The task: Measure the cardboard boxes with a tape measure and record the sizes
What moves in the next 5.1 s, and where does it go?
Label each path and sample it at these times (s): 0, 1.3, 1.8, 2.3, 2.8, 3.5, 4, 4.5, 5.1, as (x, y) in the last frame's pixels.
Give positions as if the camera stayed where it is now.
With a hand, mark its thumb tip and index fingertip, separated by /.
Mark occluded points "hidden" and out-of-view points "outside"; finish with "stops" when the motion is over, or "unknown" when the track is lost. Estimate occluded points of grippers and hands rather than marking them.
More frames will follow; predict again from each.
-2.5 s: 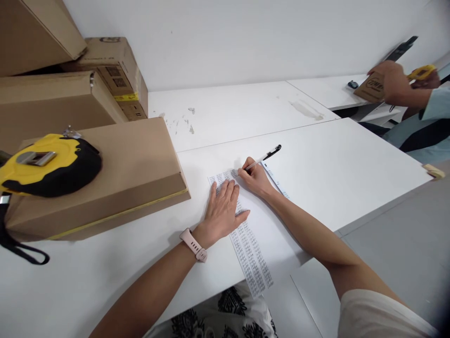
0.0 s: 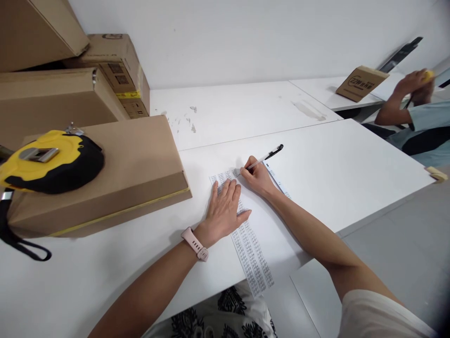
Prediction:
black and white pen: (264, 159) (264, 157) (263, 158) (263, 158) (263, 159) (264, 158) (264, 159) (265, 158) (245, 182)
right hand: (242, 170)/(248, 171) (244, 167)/(252, 169) (244, 169)/(250, 170) (244, 168)/(249, 171) (243, 169)/(249, 170) (243, 169)/(249, 171) (243, 170)/(250, 171) (244, 166)/(251, 169) (251, 168)/(239, 158)

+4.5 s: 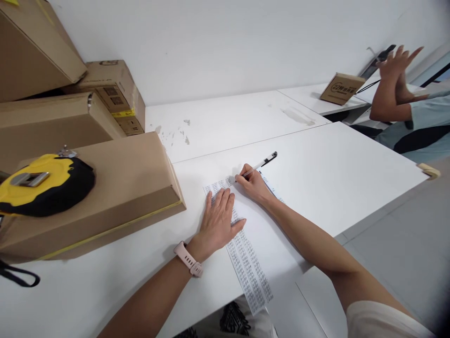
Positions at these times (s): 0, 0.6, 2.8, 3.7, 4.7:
black and white pen: (259, 165) (241, 190) stops
yellow and black tape measure: (46, 184) (46, 184) hidden outside outside
right hand: (236, 175)/(243, 178) (244, 176)/(232, 167) unknown

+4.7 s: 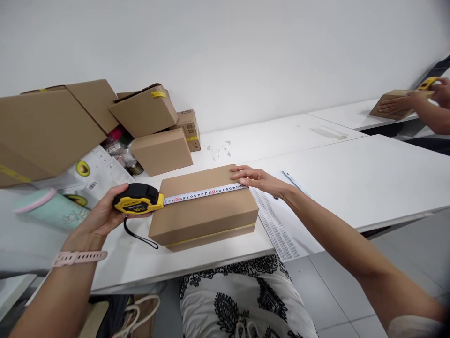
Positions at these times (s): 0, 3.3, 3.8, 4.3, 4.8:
yellow and black tape measure: (138, 200) hidden hidden hidden (117, 253)
right hand: (239, 182)/(232, 180) (217, 168)/(218, 166) (217, 164)/(217, 165) (251, 181)/(241, 181) (243, 201)/(246, 168)

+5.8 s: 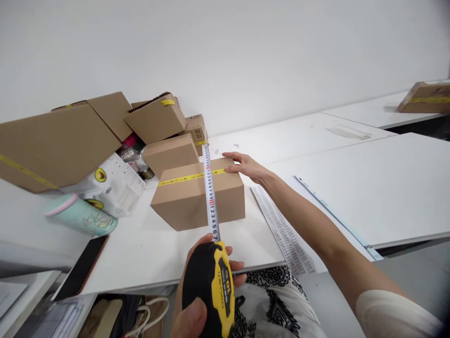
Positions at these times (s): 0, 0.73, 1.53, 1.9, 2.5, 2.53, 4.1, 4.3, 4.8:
black and white pen: (274, 185) (274, 185) (274, 185) (274, 185) (274, 185) (274, 185) (281, 184) (296, 166) (297, 175)
yellow and black tape measure: (209, 286) hidden hidden (233, 292) (202, 247) (191, 240) (178, 188) stops
right hand: (226, 169)/(222, 155) (226, 149)/(222, 155) (221, 158)/(227, 160) (221, 158)/(227, 160) (223, 189)/(219, 199) (232, 183)/(227, 192) (280, 181)/(275, 180) (287, 168)/(286, 167) (275, 174)/(279, 179)

